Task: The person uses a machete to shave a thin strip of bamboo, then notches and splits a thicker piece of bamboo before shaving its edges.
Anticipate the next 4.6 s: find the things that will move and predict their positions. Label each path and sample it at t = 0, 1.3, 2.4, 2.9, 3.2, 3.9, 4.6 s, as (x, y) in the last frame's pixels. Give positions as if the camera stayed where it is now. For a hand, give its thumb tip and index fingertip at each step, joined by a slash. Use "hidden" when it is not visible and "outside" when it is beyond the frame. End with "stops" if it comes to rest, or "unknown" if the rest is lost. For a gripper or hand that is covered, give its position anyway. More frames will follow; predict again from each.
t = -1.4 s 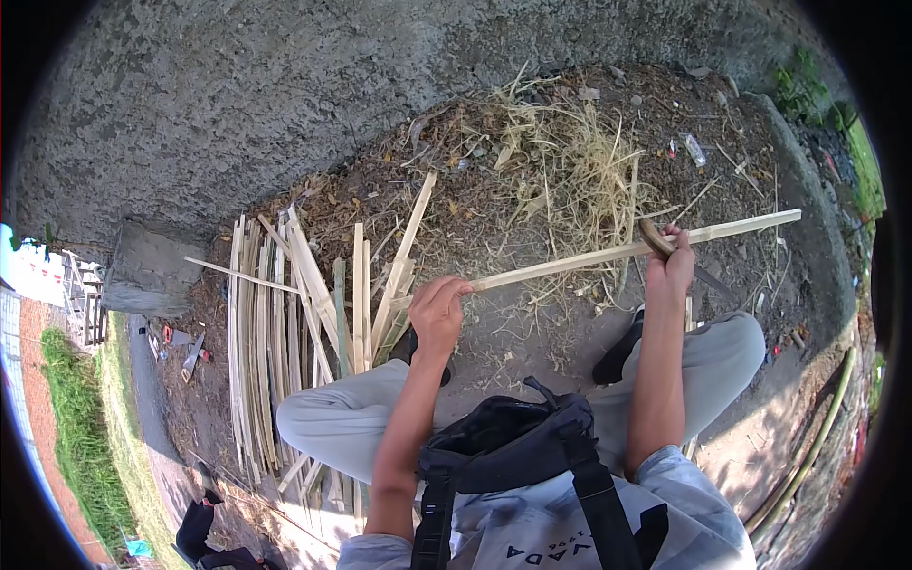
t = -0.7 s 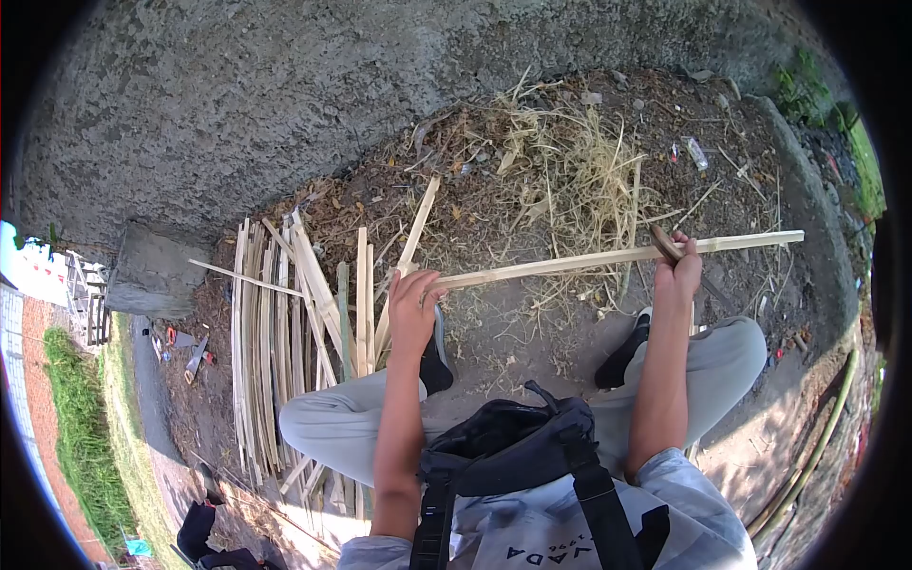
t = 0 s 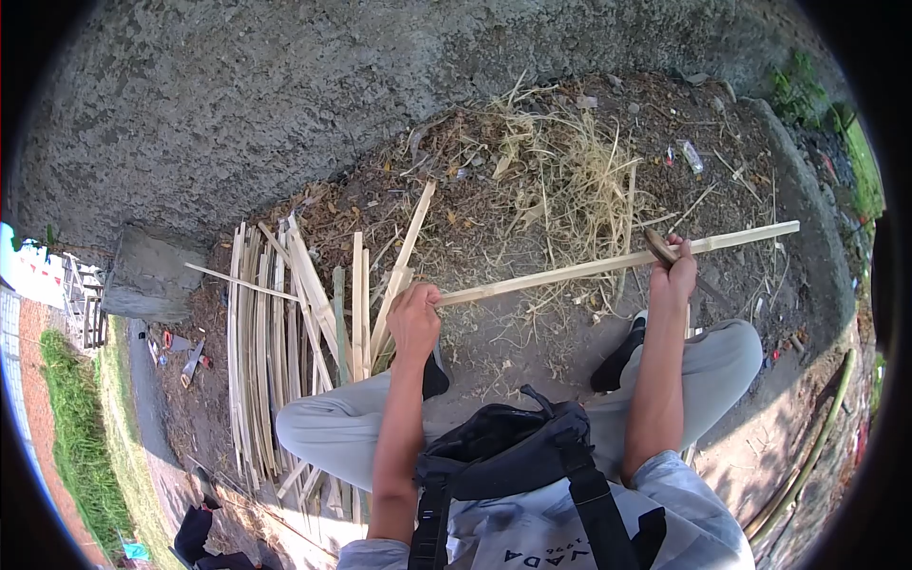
long thin bamboo strip: (604, 265) (574, 248) (393, 267) (386, 268) (392, 257) (423, 282) (432, 304)
machete with wooden handle: (687, 274) (649, 273) (568, 261) (554, 298) (553, 294) (495, 309) (461, 311)
left hand: (426, 298)/(432, 296) (505, 292)/(499, 261) (335, 232)/(345, 244) (354, 214)/(371, 231) (355, 196)/(375, 246) (371, 228)/(374, 275) (369, 266)/(366, 303)
right hand: (689, 241)/(680, 238) (641, 242)/(633, 236) (543, 293)/(547, 309) (555, 324)/(556, 323) (550, 303)/(559, 316) (502, 322)/(508, 343) (493, 333)/(501, 350)

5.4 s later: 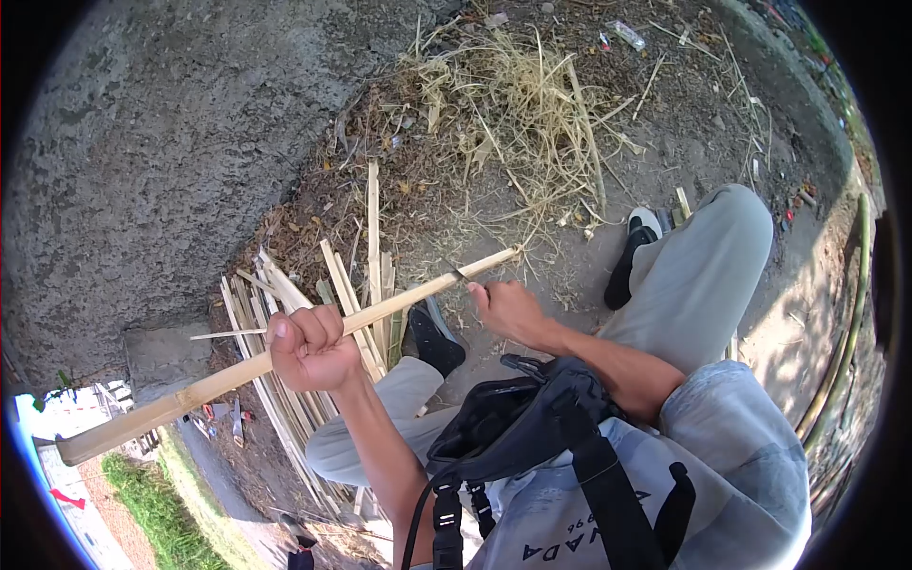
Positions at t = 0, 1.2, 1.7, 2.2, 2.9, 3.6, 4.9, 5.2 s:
long thin bamboo strip: (349, 323) (347, 342) (347, 332) (356, 348) (349, 362) (351, 352) stops
machete with wooden handle: (462, 276) (433, 284) (467, 282) (464, 288) (432, 291) (443, 282) (465, 286) (479, 274)
left hand: (275, 321)/(293, 350) (265, 346)/(295, 363) (255, 332)/(298, 349) (261, 364)/(307, 380) (263, 378)/(303, 390) (277, 360)/(308, 389) (271, 361)/(310, 381) (272, 366)/(307, 381)
right hand: (468, 291)/(485, 301) (458, 308)/(477, 314) (485, 298)/(500, 309) (478, 300)/(492, 311) (466, 311)/(484, 320) (475, 303)/(490, 307) (477, 292)/(491, 310) (485, 286)/(499, 301)

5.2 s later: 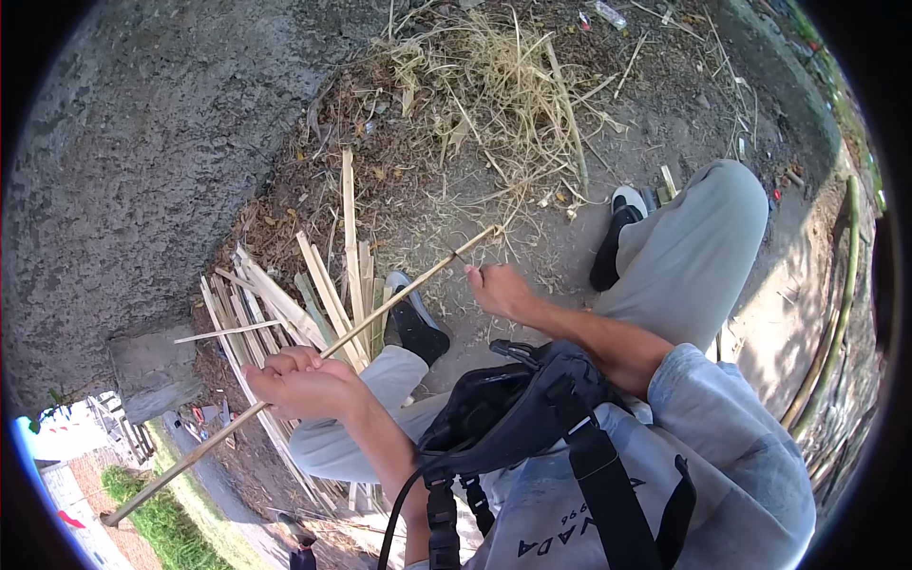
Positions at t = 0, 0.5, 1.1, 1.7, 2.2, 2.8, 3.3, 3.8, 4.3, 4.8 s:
long thin bamboo strip: (332, 348) (310, 348) (302, 329) (332, 314) (321, 314) (335, 326) (325, 330) (314, 336) (304, 323) (310, 316)
machete with wooden handle: (459, 259) (447, 265) (470, 220) (392, 269) (395, 272) (390, 284) (439, 268) (383, 274) (397, 254) (415, 253)
left hand: (245, 369)/(281, 383) (216, 364)/(255, 366) (188, 409)/(263, 399) (202, 402)/(278, 376) (194, 394)/(262, 370) (281, 374)/(272, 386) (249, 354)/(273, 387) (243, 350)/(271, 384) (239, 326)/(271, 363) (249, 313)/(277, 354)
right hand: (466, 272)/(480, 286) (456, 268)/(475, 280) (469, 235)/(476, 223) (435, 288)/(449, 304) (438, 284)/(452, 300) (438, 303)/(457, 315) (450, 278)/(463, 294) (424, 291)/(446, 308) (438, 273)/(458, 292) (452, 281)/(469, 296)

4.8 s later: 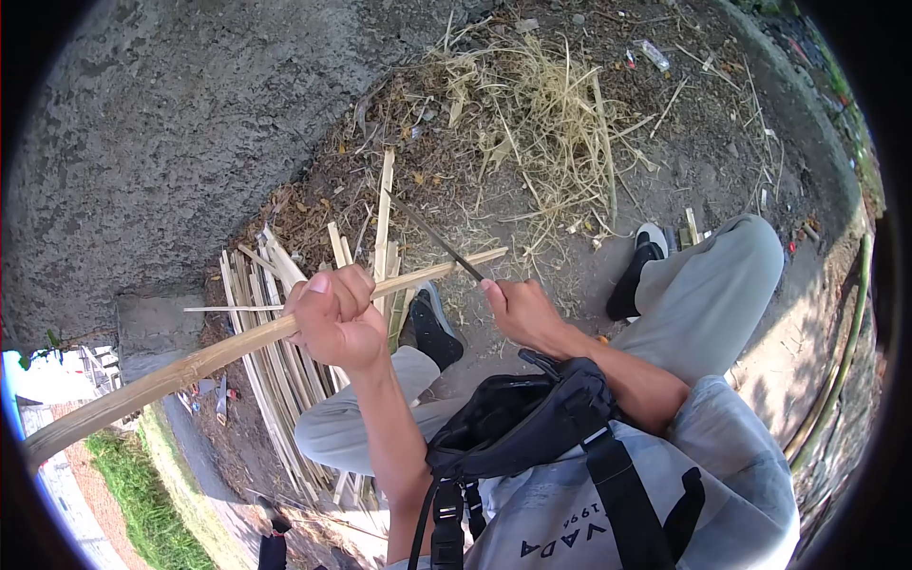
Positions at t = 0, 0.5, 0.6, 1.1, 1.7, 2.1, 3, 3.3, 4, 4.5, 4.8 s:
long thin bamboo strip: (368, 294) (361, 307) (368, 303) (376, 302) (392, 296) (400, 296) (390, 292) (389, 290) (370, 295) (358, 293) (360, 296)
machete with wooden handle: (456, 256) (429, 281) (417, 283) (432, 264) (438, 257) (433, 253) (465, 254) (481, 256) (490, 256) (468, 269) (498, 258)
left hand: (309, 280)/(326, 325) (302, 296)/(317, 338) (309, 293)/(324, 337) (314, 293)/(326, 338) (327, 295)/(334, 336) (333, 293)/(338, 336) (322, 294)/(324, 331) (319, 292)/(322, 331) (296, 299)/(306, 336) (281, 292)/(295, 329) (289, 297)/(298, 331)
right hand: (488, 287)/(500, 304) (470, 303)/(483, 314) (465, 307)/(477, 314) (471, 289)/(487, 311) (475, 283)/(487, 304) (479, 287)/(487, 305) (489, 274)/(500, 297) (497, 273)/(508, 295) (501, 279)/(510, 292) (488, 284)/(501, 302) (510, 278)/(520, 293)

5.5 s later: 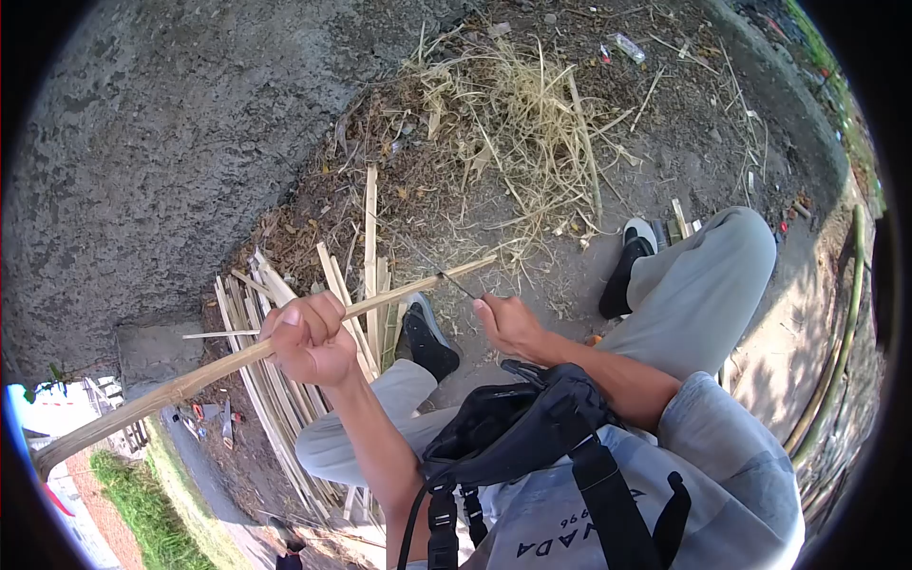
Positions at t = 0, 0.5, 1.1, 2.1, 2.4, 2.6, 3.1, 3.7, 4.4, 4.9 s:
long thin bamboo strip: (346, 312) (293, 319) (311, 315) (337, 323) (340, 325) (326, 328) (323, 334) (328, 338) (332, 328) (338, 332)
machete with wooden handle: (456, 285) (475, 279) (491, 279) (453, 275) (505, 276) (444, 287) (418, 298) (489, 277) (438, 283) (477, 267)
left hand: (289, 310)/(301, 348) (286, 290)/(292, 331) (277, 290)/(285, 328) (276, 333)/(284, 362) (280, 339)/(289, 367) (259, 332)/(280, 366) (250, 339)/(273, 371) (263, 346)/(281, 377) (267, 336)/(285, 370) (278, 347)/(286, 376)
right hand: (480, 304)/(489, 314) (493, 298)/(506, 313) (515, 298)/(526, 317) (467, 289)/(477, 304) (507, 294)/(518, 314) (458, 300)/(471, 311) (454, 319)/(467, 325) (497, 294)/(509, 305) (465, 297)/(477, 309) (480, 289)/(492, 302)

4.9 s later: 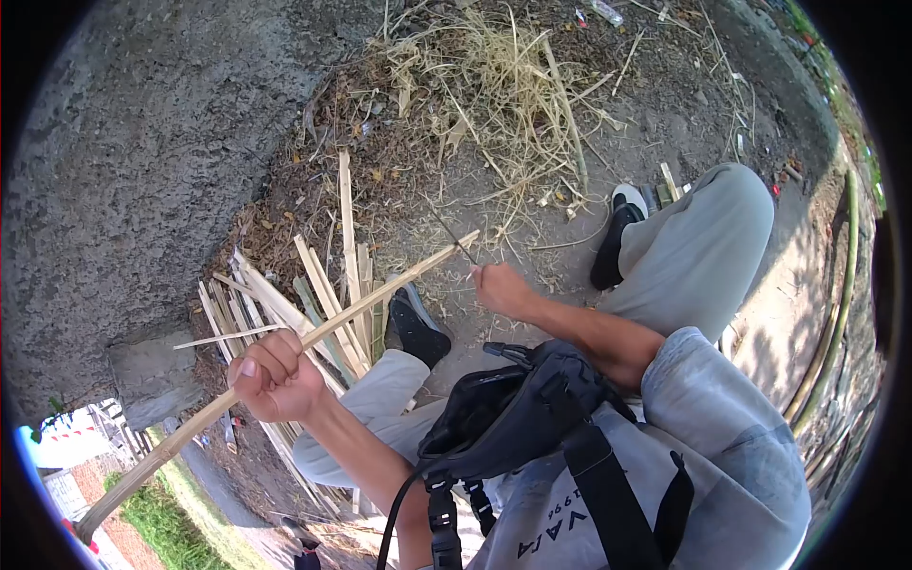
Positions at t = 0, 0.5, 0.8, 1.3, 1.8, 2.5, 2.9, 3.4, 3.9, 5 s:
long thin bamboo strip: (311, 338) (308, 339) (312, 338) (304, 333) (303, 336) (302, 340) (308, 338) (315, 331) (316, 336) (292, 325)
machete with wooden handle: (459, 247) (407, 278) (458, 246) (424, 274) (388, 282) (431, 268) (436, 266) (401, 263) (448, 249) (434, 277)
left hand: (248, 363)/(263, 390) (232, 355)/(262, 388) (234, 352)/(262, 386) (226, 342)/(252, 375) (231, 350)/(258, 378) (231, 352)/(257, 377) (234, 349)/(261, 377) (239, 345)/(268, 384) (244, 351)/(269, 389) (219, 329)/(240, 346)
right hand: (465, 270)/(478, 283) (436, 298)/(450, 303) (466, 270)/(479, 282) (442, 288)/(459, 297) (431, 304)/(443, 304) (446, 285)/(462, 294) (450, 279)/(464, 291) (440, 279)/(454, 301) (458, 257)/(470, 293) (471, 288)/(482, 299)

